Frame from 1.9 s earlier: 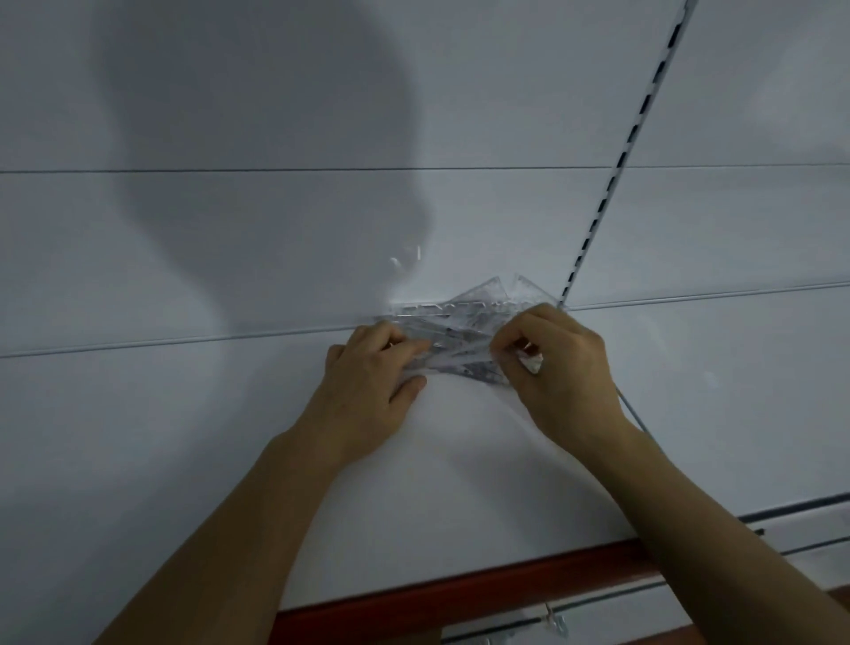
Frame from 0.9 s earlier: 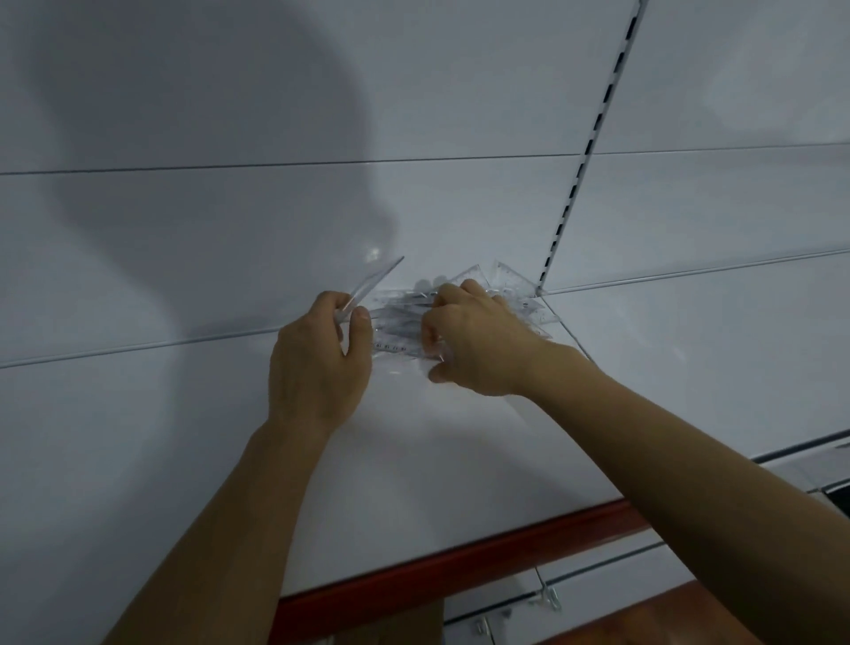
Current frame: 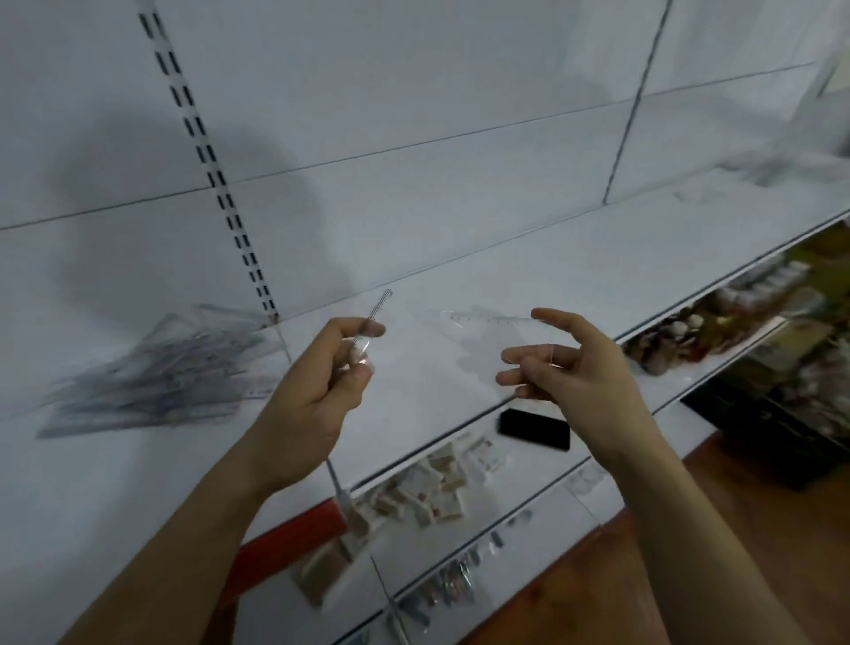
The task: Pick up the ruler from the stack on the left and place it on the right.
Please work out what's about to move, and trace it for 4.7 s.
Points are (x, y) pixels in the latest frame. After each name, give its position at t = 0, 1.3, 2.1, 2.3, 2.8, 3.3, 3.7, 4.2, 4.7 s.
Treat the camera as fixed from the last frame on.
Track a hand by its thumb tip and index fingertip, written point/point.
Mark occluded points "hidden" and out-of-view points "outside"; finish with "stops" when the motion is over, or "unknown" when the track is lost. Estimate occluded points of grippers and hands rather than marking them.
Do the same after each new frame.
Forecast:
clear plastic set square: (372, 323) (807, 142) (748, 147) (736, 159) (732, 160) hidden hidden hidden hidden
clear set square with a dot: (497, 338) (849, 169) (734, 170) (737, 170) (737, 170) hidden hidden hidden hidden
left hand: (369, 365)/(388, 339) (750, 163)/(781, 155) (697, 179)/(699, 167) (682, 192)/(679, 174) (679, 203)/(640, 200) (606, 288)/(540, 277) (453, 474)/(375, 458) outside (43, 493)/(8, 451)
right hand: (528, 359)/(529, 320) outside (740, 168)/(755, 185) (745, 168)/(760, 185) (717, 184)/(705, 186) (665, 261)/(625, 236) (546, 406)/(478, 349) (128, 636)/(82, 539) (126, 491)/(130, 426)

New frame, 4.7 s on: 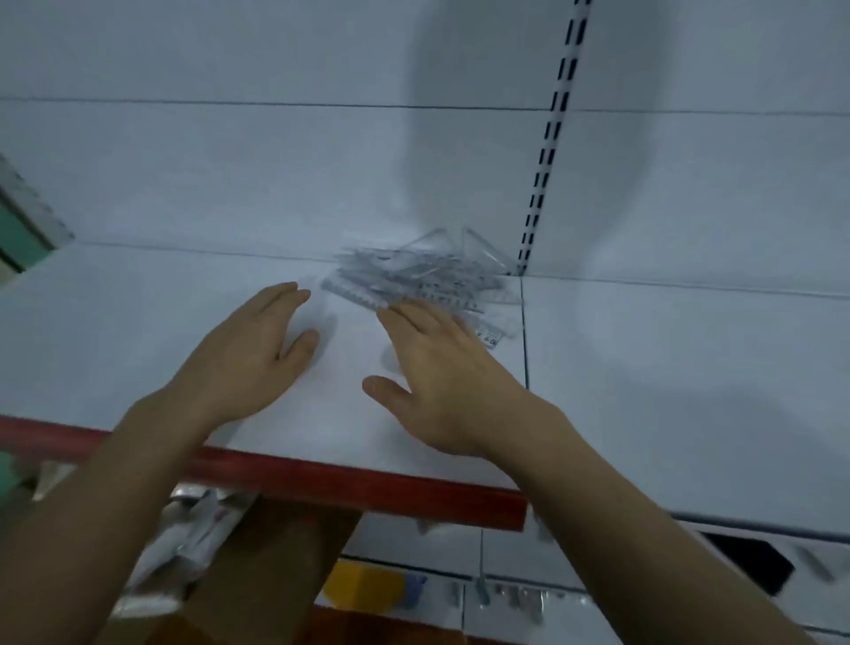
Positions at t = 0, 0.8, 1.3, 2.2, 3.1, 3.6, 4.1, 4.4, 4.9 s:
clear set square with black numbers: hidden hidden (371, 253) (368, 263) (601, 339) outside outside outside outside
narrow clear set square with numbers: hidden hidden hidden (442, 346) (720, 379) outside outside outside outside
left hand: (313, 333)/(304, 288) (344, 268)/(367, 259) (340, 268)/(365, 254) (337, 269)/(370, 262) (518, 333)/(567, 280) outside outside outside outside
right hand: (367, 372)/(385, 316) (451, 307)/(452, 288) (457, 305)/(447, 297) (436, 358)/(480, 336) (787, 471)/(757, 444) outside unknown

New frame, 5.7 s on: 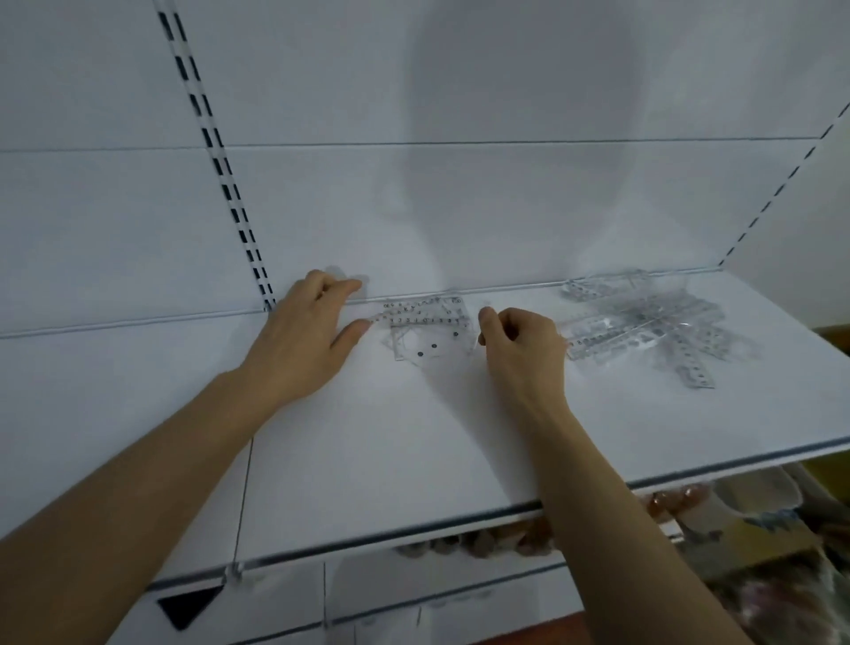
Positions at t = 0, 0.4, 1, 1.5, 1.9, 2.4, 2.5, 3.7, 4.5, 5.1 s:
left hand: (364, 322)/(356, 284) (191, 400)/(178, 347) outside unknown
right hand: (492, 312)/(495, 349) (331, 370)/(325, 370) outside unknown

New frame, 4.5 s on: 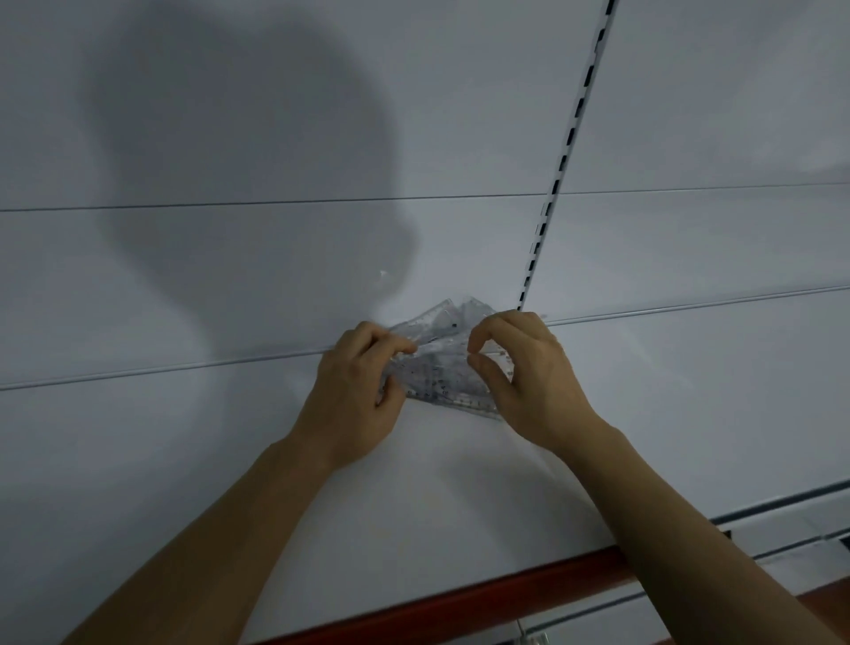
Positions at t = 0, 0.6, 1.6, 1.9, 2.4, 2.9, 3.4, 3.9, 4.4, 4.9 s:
clear set square with bold numbers: (425, 343) (427, 319) (713, 379) outside outside outside outside outside outside outside
clear straight ruler: hidden hidden (822, 343) outside outside outside outside outside outside hidden
left hand: (391, 377)/(411, 352) (383, 340)/(395, 350) (697, 388)/(712, 343) outside outside outside outside outside outside outside
right hand: (476, 353)/(474, 351) (483, 362)/(455, 324) (825, 405)/(821, 388) outside outside outside outside outside outside outside

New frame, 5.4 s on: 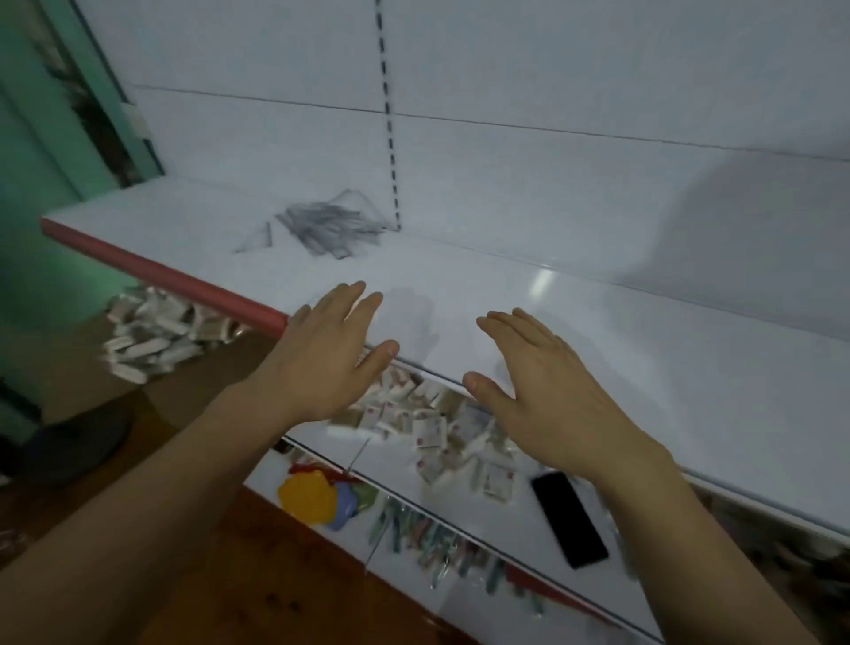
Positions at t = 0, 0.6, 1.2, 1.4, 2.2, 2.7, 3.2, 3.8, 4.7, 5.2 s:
small clear set square: (256, 239) (256, 239) (256, 239) (256, 239) (258, 238) (261, 239) (256, 233) (266, 212) (644, 451) outside
clear set square with a dark dot: hidden hidden hidden hidden hidden (310, 215) (267, 191) (342, 231) (839, 592) outside
left hand: (399, 338)/(376, 293) (158, 281)/(163, 260) (210, 232)/(226, 215) (234, 221)/(253, 207) (240, 228)/(253, 228) (244, 230)/(255, 226) (241, 223)/(245, 222) (248, 214)/(247, 211) (603, 442)/(654, 444) outside
right hand: (467, 369)/(481, 307) (215, 291)/(238, 254) (228, 242)/(274, 238) (234, 244)/(278, 235) (296, 239)/(302, 220) (292, 237)/(307, 225) (273, 194)/(267, 192) (343, 269)/(341, 265) outside outside

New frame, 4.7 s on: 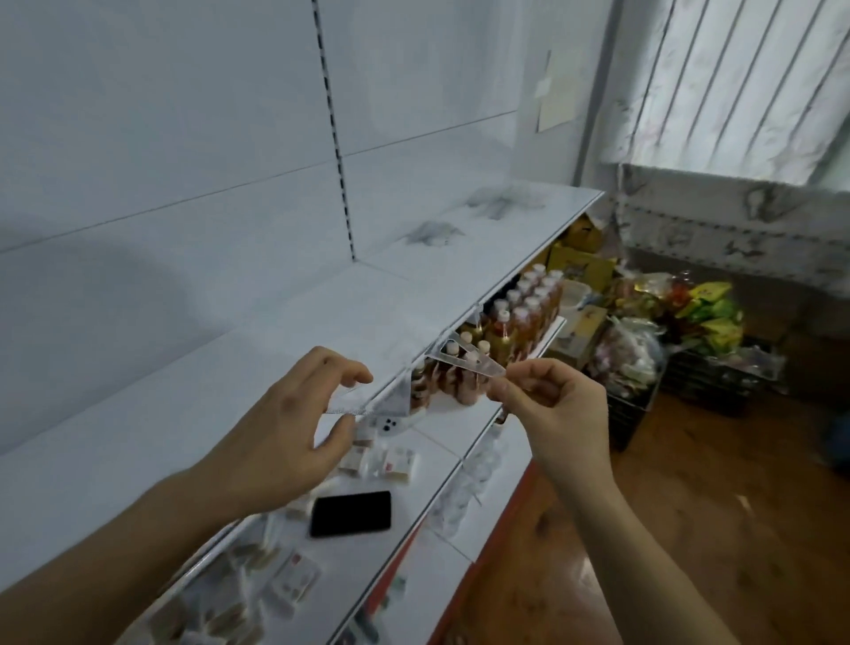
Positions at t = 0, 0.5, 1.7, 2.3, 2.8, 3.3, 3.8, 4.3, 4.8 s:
small clear set square: (369, 399) (453, 273) (470, 238) (438, 234) hidden hidden hidden hidden hidden
clear set square with a dark dot: (465, 356) (535, 249) (483, 210) (451, 216) hidden hidden hidden hidden hidden
left hand: (352, 421)/(373, 387) (448, 270)/(461, 254) (476, 223)/(481, 211) (430, 253)/(389, 263) (400, 267)/(345, 271) (187, 548)/(28, 585) unknown
right hand: (493, 383)/(502, 377) (557, 262)/(559, 260) (490, 210)/(483, 202) (448, 206)/(448, 202) (432, 242)/(408, 227) (304, 450)/(245, 398) outside outside outside

